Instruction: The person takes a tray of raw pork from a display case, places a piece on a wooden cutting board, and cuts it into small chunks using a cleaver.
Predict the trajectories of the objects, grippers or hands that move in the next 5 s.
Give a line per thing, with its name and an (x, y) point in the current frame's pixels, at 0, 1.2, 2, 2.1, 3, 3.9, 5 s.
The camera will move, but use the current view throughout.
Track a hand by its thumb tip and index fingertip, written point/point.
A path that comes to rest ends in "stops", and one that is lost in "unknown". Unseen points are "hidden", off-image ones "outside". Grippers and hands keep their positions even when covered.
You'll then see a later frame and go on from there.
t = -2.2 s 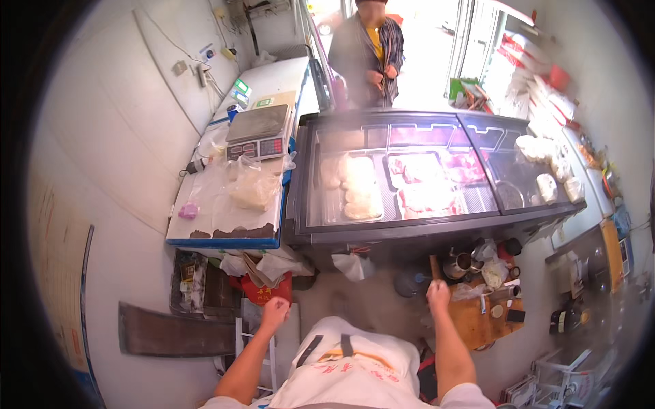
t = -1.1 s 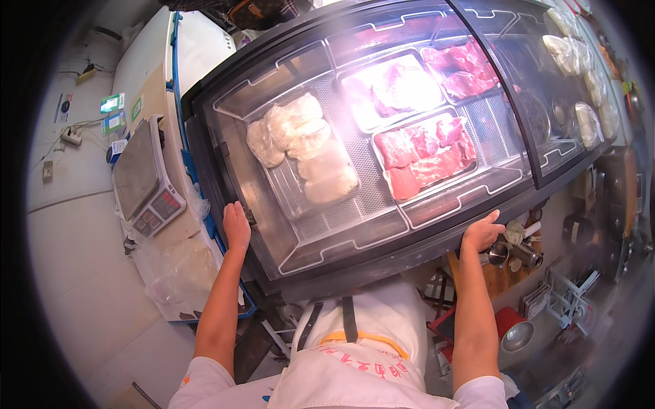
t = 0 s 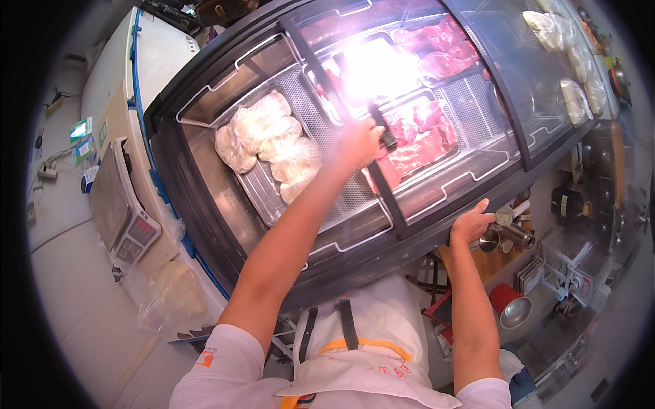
sliding glass lid: (425, 118) (429, 119) (429, 119) (429, 119) (425, 94) (339, 124) (348, 117)
metal tray of raw pork: (409, 141) (411, 148) (366, 167) (351, 174) (256, 220) (318, 135) (299, 134)
long slab of raw pork: (404, 127) (404, 127) (356, 152) (341, 156) (221, 209) (292, 119) (276, 120)
left hand: (380, 131)/(375, 136) (375, 167)/(377, 167) (324, 192)/(329, 174) (311, 201)/(315, 182) (216, 303)/(216, 287) (268, 189)/(275, 176) (230, 243)/(236, 243)
right hand: (487, 200)/(483, 214) (486, 209)/(489, 215) (485, 206)/(486, 216) (486, 206)/(486, 217) (377, 164)/(374, 137) (252, 245)/(241, 225) (260, 246)/(238, 220)

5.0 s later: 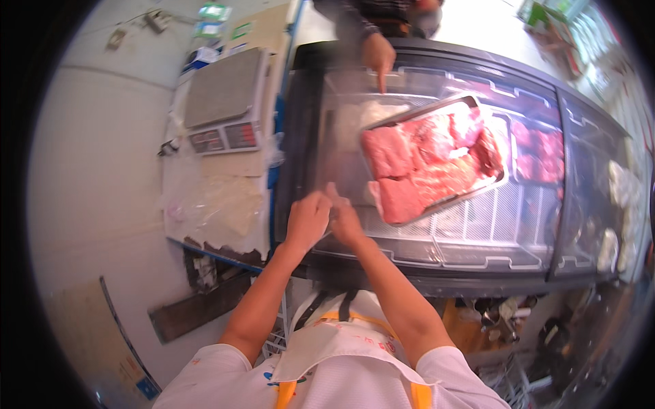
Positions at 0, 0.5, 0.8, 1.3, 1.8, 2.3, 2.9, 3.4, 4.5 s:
left hand: (323, 201)/(326, 205) (309, 254)/(314, 253) (319, 233)/(323, 234) (384, 280)/(383, 282) (410, 349)/(407, 350) (425, 384)/(423, 386) (458, 393)/(456, 394) (536, 373)/(534, 373) (603, 371)/(607, 363)
right hand: (332, 217)/(328, 187) (326, 217)/(322, 186) (362, 249)/(369, 247) (413, 348)/(411, 350) (365, 390)/(359, 388) (364, 407)/(362, 408) outside (546, 403)/(546, 403) unknown

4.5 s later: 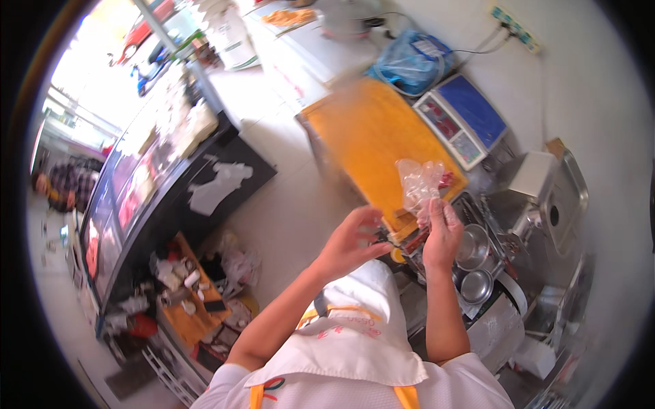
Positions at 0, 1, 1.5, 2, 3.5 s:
left hand: (382, 246)/(375, 219) (218, 346)/(214, 344) (220, 405)/(218, 406) outside (95, 330)/(98, 320)
right hand: (438, 201)/(427, 207) (223, 340)/(216, 332) (212, 398)/(212, 396) outside (107, 353)/(105, 352)

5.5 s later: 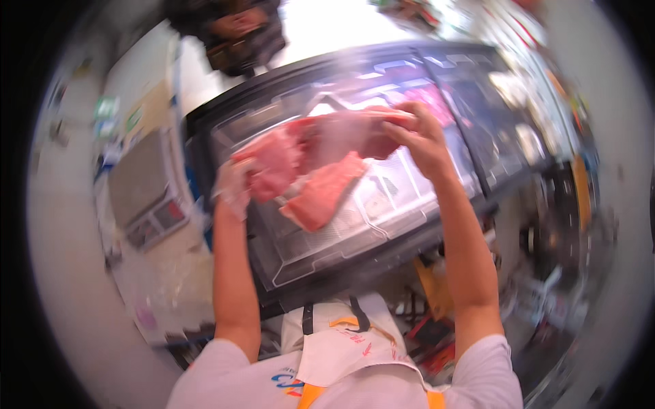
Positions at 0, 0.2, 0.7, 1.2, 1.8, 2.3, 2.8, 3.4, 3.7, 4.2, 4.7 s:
long slab of raw pork: (322, 141) (379, 198) (456, 374) (485, 394) (533, 354) (578, 280) (597, 214) (579, 185) stops
steel cleaver: hidden hidden hidden hidden hidden hidden hidden hidden (583, 229) (590, 234) (590, 173)
left hand: (258, 165)/(259, 162) (275, 199)/(284, 186) (445, 358)/(450, 352) (484, 380)/(485, 374) (535, 341)/(534, 338) (579, 270)/(579, 265) (595, 189)/(595, 189) (579, 164)/(576, 160) (581, 163)/(578, 159) (581, 157)/(580, 155) (583, 164)/(584, 164)
right hand: (387, 131)/(396, 115) (454, 211)/(463, 194) (474, 399)/(479, 395) outside (545, 371)/(547, 369) (584, 290)/(585, 288) (598, 234)/(597, 234) (585, 210)/(584, 212) (582, 231)/(584, 232) (591, 235)/(591, 238) (590, 179)/(590, 180)

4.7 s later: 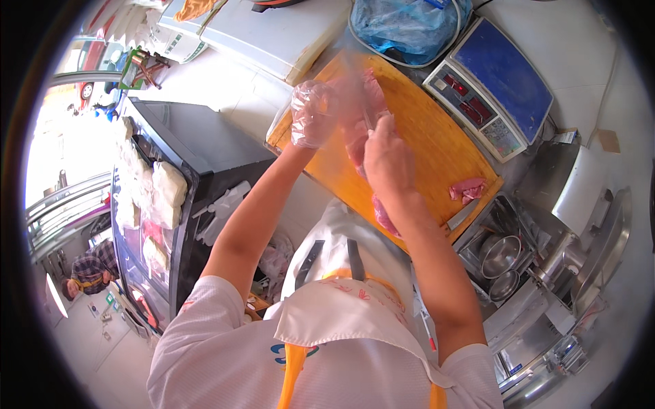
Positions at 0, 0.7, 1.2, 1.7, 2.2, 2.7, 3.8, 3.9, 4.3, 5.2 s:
long slab of raw pork: (368, 143) (373, 136) (369, 139) (370, 141) (377, 154) (379, 142) (379, 141) (384, 147) stops
steel cleaver: (366, 110) (361, 105) (353, 92) (356, 98) (363, 103) (369, 128) (365, 113) (372, 113) (395, 184) (399, 192)
left hand: (329, 99)/(332, 94) (358, 114)/(355, 93) (354, 108)/(353, 94) (353, 103)/(350, 97) (349, 92)/(349, 89) (362, 143)/(366, 131) (370, 149)/(367, 134) (369, 147)/(367, 135) (371, 182)/(374, 176) (381, 194)/(387, 182)
right hand: (370, 135)/(383, 133) (373, 150)/(378, 143) (367, 129)/(371, 124) (369, 131)/(372, 125) (375, 134)/(385, 131) (384, 172)/(392, 163) (378, 153)/(385, 148) (381, 149)/(389, 144) (405, 230)/(411, 226) (405, 235)/(413, 232)

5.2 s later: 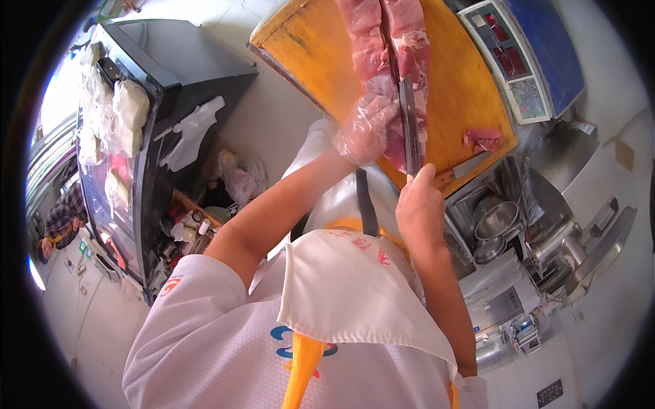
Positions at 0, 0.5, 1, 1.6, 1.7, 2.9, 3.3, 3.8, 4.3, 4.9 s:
long slab of raw pork: (392, 72) (394, 74) (392, 79) (400, 68) (400, 72) (411, 90) (408, 85) (397, 65) (404, 70) (393, 66)
steel cleaver: (409, 125) (409, 114) (400, 103) (415, 108) (416, 112) (415, 144) (413, 174) (420, 87) (417, 97) (418, 83)
left hand: (386, 122)/(397, 110) (383, 118)/(395, 106) (383, 128)/(396, 115) (395, 116)/(402, 112) (396, 118)/(402, 117) (403, 122)/(414, 106) (392, 126)/(406, 122) (388, 125)/(400, 119) (380, 85)/(388, 72) (368, 63)/(386, 53)
right hand: (409, 177)/(418, 176) (409, 165)/(420, 164) (397, 154)/(408, 156) (412, 157)/(420, 155) (412, 160)/(420, 158) (412, 189)/(418, 186) (409, 221)/(417, 216) (425, 134)/(434, 132) (420, 151)/(428, 142) (423, 133)/(435, 129)

